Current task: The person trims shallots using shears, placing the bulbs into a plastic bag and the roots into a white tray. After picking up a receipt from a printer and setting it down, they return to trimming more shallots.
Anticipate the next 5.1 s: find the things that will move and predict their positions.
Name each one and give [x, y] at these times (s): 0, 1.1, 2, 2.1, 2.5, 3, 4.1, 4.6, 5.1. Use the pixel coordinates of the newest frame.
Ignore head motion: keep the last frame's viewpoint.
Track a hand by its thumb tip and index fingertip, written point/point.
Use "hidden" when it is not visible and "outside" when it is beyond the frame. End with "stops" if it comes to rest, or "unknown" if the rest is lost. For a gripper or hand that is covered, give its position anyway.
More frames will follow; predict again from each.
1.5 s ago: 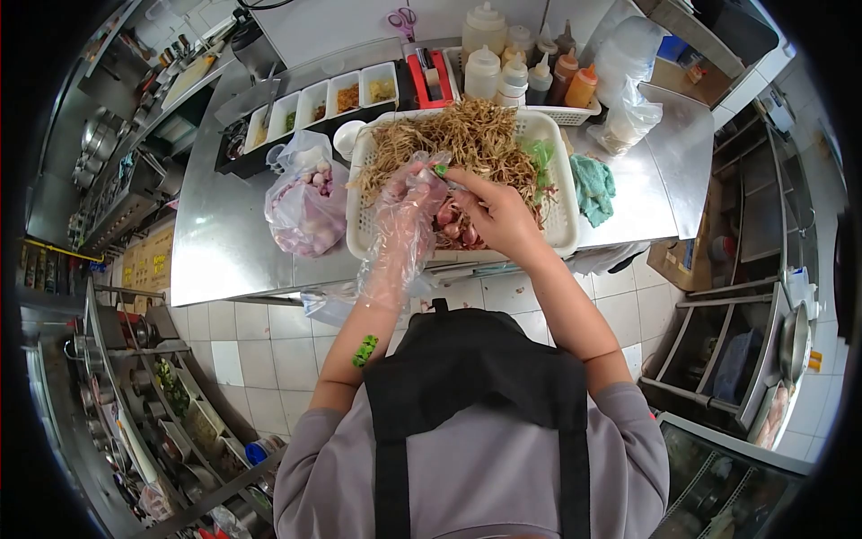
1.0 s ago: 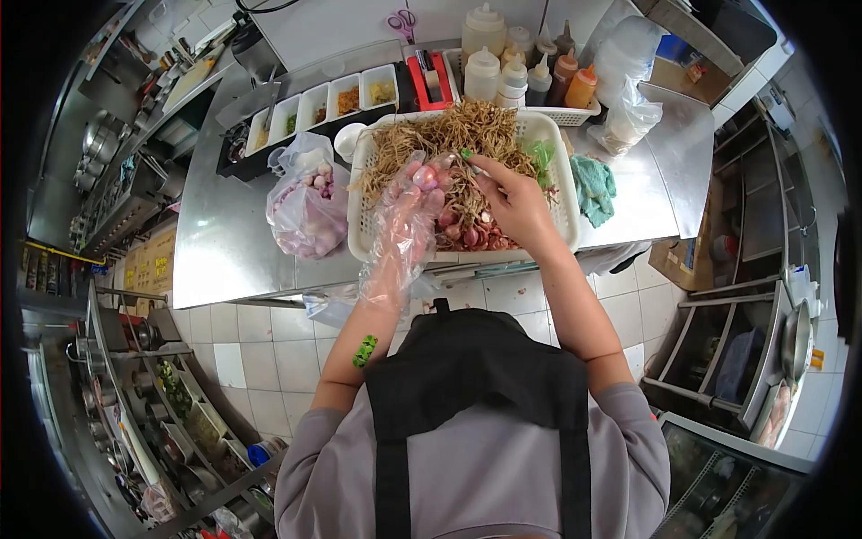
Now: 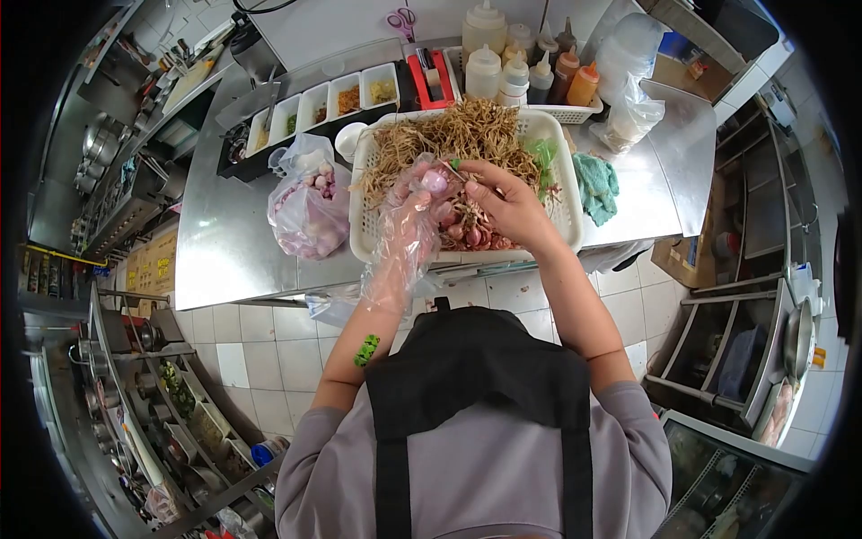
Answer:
small knife: [465, 177] [444, 184] [436, 180] [442, 178] [467, 161] [463, 172] [478, 170] [527, 157] [535, 186]
purple shallot: [435, 181] [415, 171] [407, 177] [413, 176] [420, 170] [437, 168] [447, 177] hidden hidden
left hand: [425, 191]/[424, 165] [405, 176]/[406, 158] [414, 185]/[404, 144] [416, 181]/[405, 141] [414, 170]/[423, 142] [440, 164]/[439, 141] [446, 173]/[453, 147] [316, 143]/[311, 132] [312, 204]/[300, 195]
right hand: [468, 188]/[458, 170] [451, 197]/[447, 165] [439, 190]/[433, 174] [445, 186]/[436, 172] [476, 176]/[466, 158] [472, 186]/[460, 163] [483, 178]/[469, 164] [525, 165]/[525, 151] [545, 198]/[535, 178]

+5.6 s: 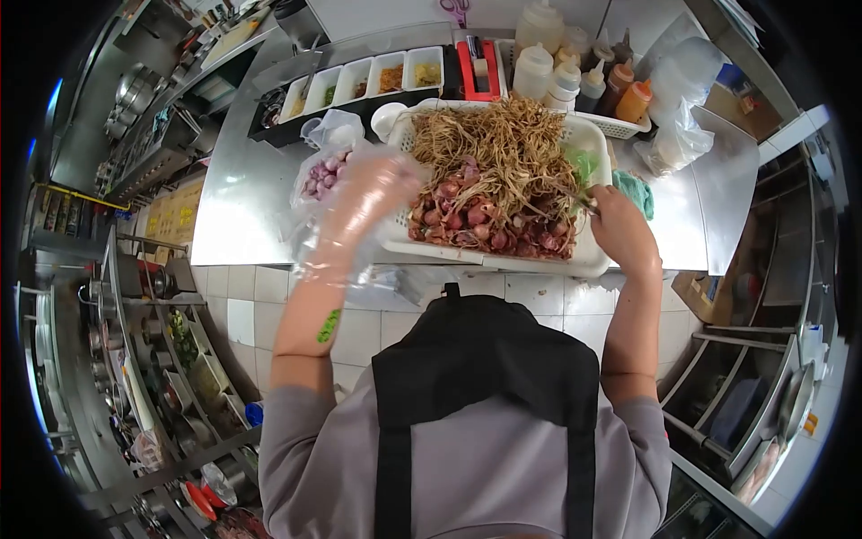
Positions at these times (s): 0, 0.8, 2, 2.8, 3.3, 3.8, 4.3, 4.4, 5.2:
small knife: [587, 203] [500, 175] [489, 188] [485, 160] [494, 166] [494, 174] [485, 175] [484, 173] [493, 164]
reddish-brown shallot: hidden [414, 178] [462, 180] [476, 167] [479, 161] stops
left hand: [417, 186]/[416, 170] [417, 179]/[408, 169] [465, 173]/[480, 179] [484, 164]/[490, 157] [473, 155]/[479, 140] [474, 166]/[478, 147] [473, 167]/[477, 154] [471, 165]/[476, 155] [477, 160]/[478, 149]
right hand: [601, 209]/[595, 192] [522, 216]/[515, 179] [500, 207]/[496, 168] [495, 181]/[508, 167] [497, 176]/[502, 175] [506, 188]/[504, 152] [493, 189]/[493, 155] [491, 186]/[492, 152] [491, 174]/[499, 164]

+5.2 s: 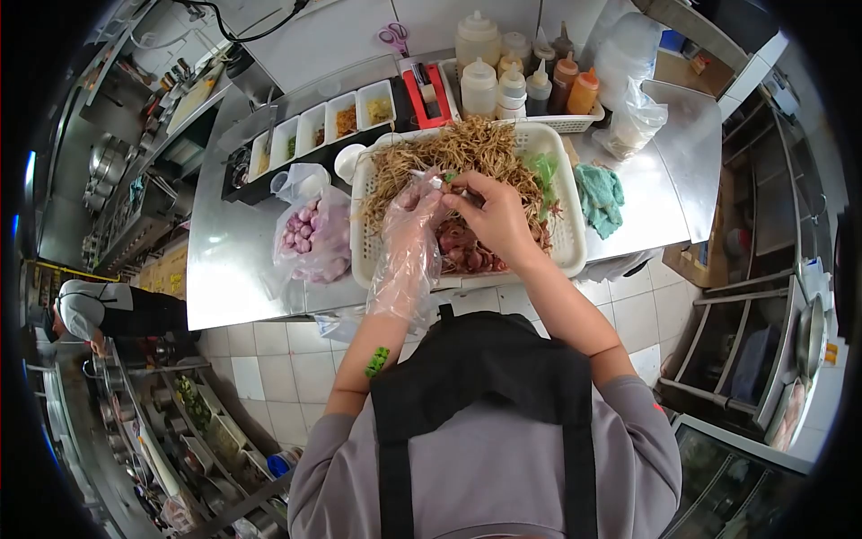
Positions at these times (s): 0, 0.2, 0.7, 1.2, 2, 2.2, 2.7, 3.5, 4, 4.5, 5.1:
small knife: [451, 190] [450, 190] [466, 177] [444, 183] [471, 170] [458, 172] [497, 163] [442, 197] [444, 174] [442, 200] [451, 196]
reddish-brown shallot: [434, 187] [436, 187] [432, 185] [429, 187] [453, 174] [450, 182] [441, 189] [424, 188] [428, 190] [429, 198] [431, 191]
left hand: [435, 189]/[435, 177] [436, 189]/[435, 178] [422, 193]/[421, 178] [424, 193]/[421, 173] [432, 193]/[435, 172] [440, 200]/[441, 182] [425, 198]/[435, 179] [418, 198]/[419, 182] [423, 198]/[424, 181] [428, 200]/[431, 180] [419, 196]/[424, 177]
right hand: [451, 200]/[457, 189] [450, 200]/[453, 192] [473, 192]/[475, 163] [456, 203]/[452, 179] [480, 183]/[474, 165] [471, 187]/[462, 170] [494, 179]/[495, 149] [450, 214]/[442, 187] [454, 192]/[453, 168] [456, 213]/[448, 189] [461, 209]/[455, 184]

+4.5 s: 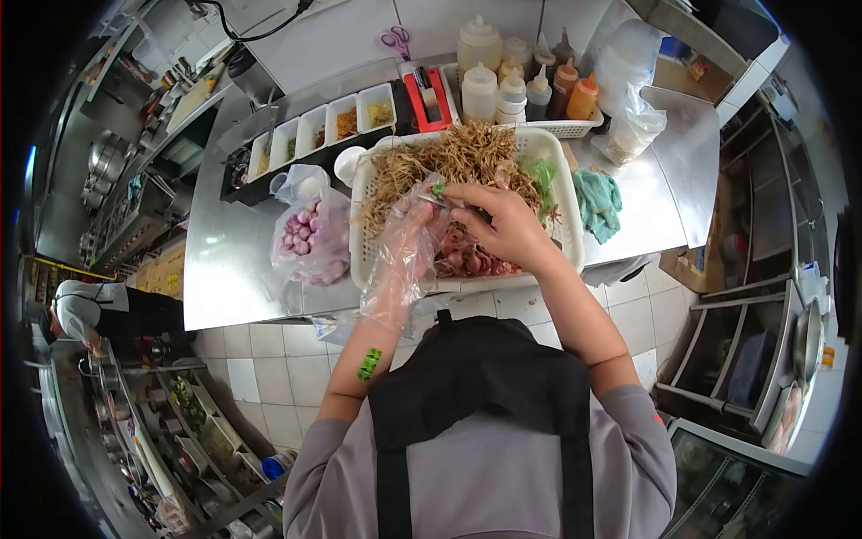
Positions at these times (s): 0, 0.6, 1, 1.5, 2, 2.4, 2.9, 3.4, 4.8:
small knife: [443, 203] [452, 199] [444, 204] [454, 194] [456, 201] [451, 204] [467, 197] [450, 203] [450, 205]
right hand: [457, 216]/[449, 193] [462, 213]/[456, 187] [458, 214]/[452, 187] [465, 206]/[458, 194] [467, 216]/[459, 190] [463, 218]/[453, 193] [477, 208]/[469, 188] [458, 213]/[450, 193] [457, 216]/[447, 192]

